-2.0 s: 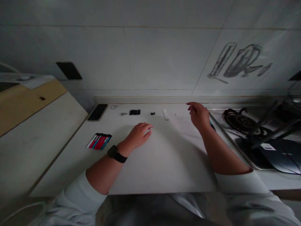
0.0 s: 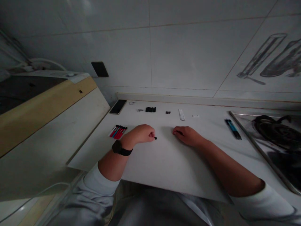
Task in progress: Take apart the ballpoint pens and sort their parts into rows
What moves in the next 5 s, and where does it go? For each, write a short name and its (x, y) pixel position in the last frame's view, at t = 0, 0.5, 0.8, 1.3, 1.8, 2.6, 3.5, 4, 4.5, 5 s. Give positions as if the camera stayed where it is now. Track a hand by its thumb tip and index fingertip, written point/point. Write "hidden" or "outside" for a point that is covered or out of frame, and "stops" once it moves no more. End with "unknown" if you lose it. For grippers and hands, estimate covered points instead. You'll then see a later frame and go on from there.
blue pen barrel: (154, 137) (161, 133) (166, 131) (166, 132) (165, 128) (161, 126) (160, 126) (161, 126) (163, 128) (164, 129)
small white pen plunger: hidden hidden hidden hidden hidden hidden hidden (194, 118) (174, 125) (171, 126)
left hand: (152, 139)/(153, 139) (164, 135)/(166, 133) (167, 133)/(168, 130) (168, 134)/(169, 132) (168, 131)/(168, 130) (163, 128)/(163, 128) (163, 129)/(162, 129) (164, 129)/(163, 128) (165, 130)/(164, 128) (165, 131)/(165, 130)
right hand: (175, 133)/(173, 135) (169, 138)/(167, 135) (170, 133)/(169, 133) (170, 135)/(169, 133) (171, 135)/(169, 133) (206, 117)/(201, 113) (207, 120)/(206, 120) (197, 120)/(196, 120) (174, 125)/(175, 125) (171, 128)/(172, 127)

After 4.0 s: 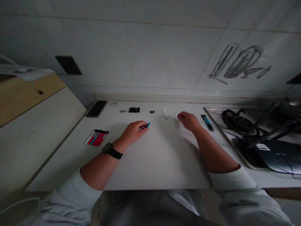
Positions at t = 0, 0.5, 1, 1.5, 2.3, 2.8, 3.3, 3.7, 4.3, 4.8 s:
blue pen barrel: (146, 126) (147, 128) (148, 128) (149, 130) (156, 125) (155, 126) (154, 134) (156, 136) stops
small white pen plunger: (176, 116) (158, 124) (155, 126) hidden hidden hidden hidden hidden hidden hidden
left hand: (149, 129)/(148, 128) (150, 130)/(149, 128) (150, 131)/(149, 130) (151, 132)/(150, 131) (148, 126)/(150, 126) (150, 133)/(150, 130) (150, 137)/(149, 135) (149, 132)/(147, 129) (118, 111)/(121, 109) (123, 112)/(124, 111)
right hand: (179, 118)/(178, 117) (157, 124)/(159, 124) (155, 127)/(156, 126) (154, 129)/(155, 128) (157, 125)/(158, 123) (158, 125)/(160, 123) (162, 134)/(159, 133) (164, 138)/(162, 137) (161, 128)/(160, 130) (149, 112)/(148, 111)

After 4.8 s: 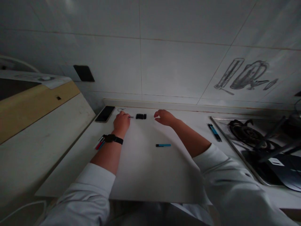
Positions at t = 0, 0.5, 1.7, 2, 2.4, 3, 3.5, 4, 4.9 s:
black pen grip section: (145, 116) (146, 116) (162, 128) stops
silver pen tip: hidden hidden (151, 121) (154, 127) stops
left hand: (130, 118)/(131, 117) (130, 119)/(131, 119) (152, 123)/(151, 121) (154, 128)/(154, 126) (155, 131)/(155, 129) stops
right hand: (156, 119)/(155, 118) (151, 117)/(146, 115) (164, 129)/(162, 128) (163, 131)/(161, 129) stops

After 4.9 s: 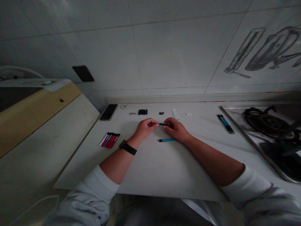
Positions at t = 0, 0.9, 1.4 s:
right hand: (164, 127)/(165, 124) (165, 126)/(165, 125) (165, 125)/(165, 130)

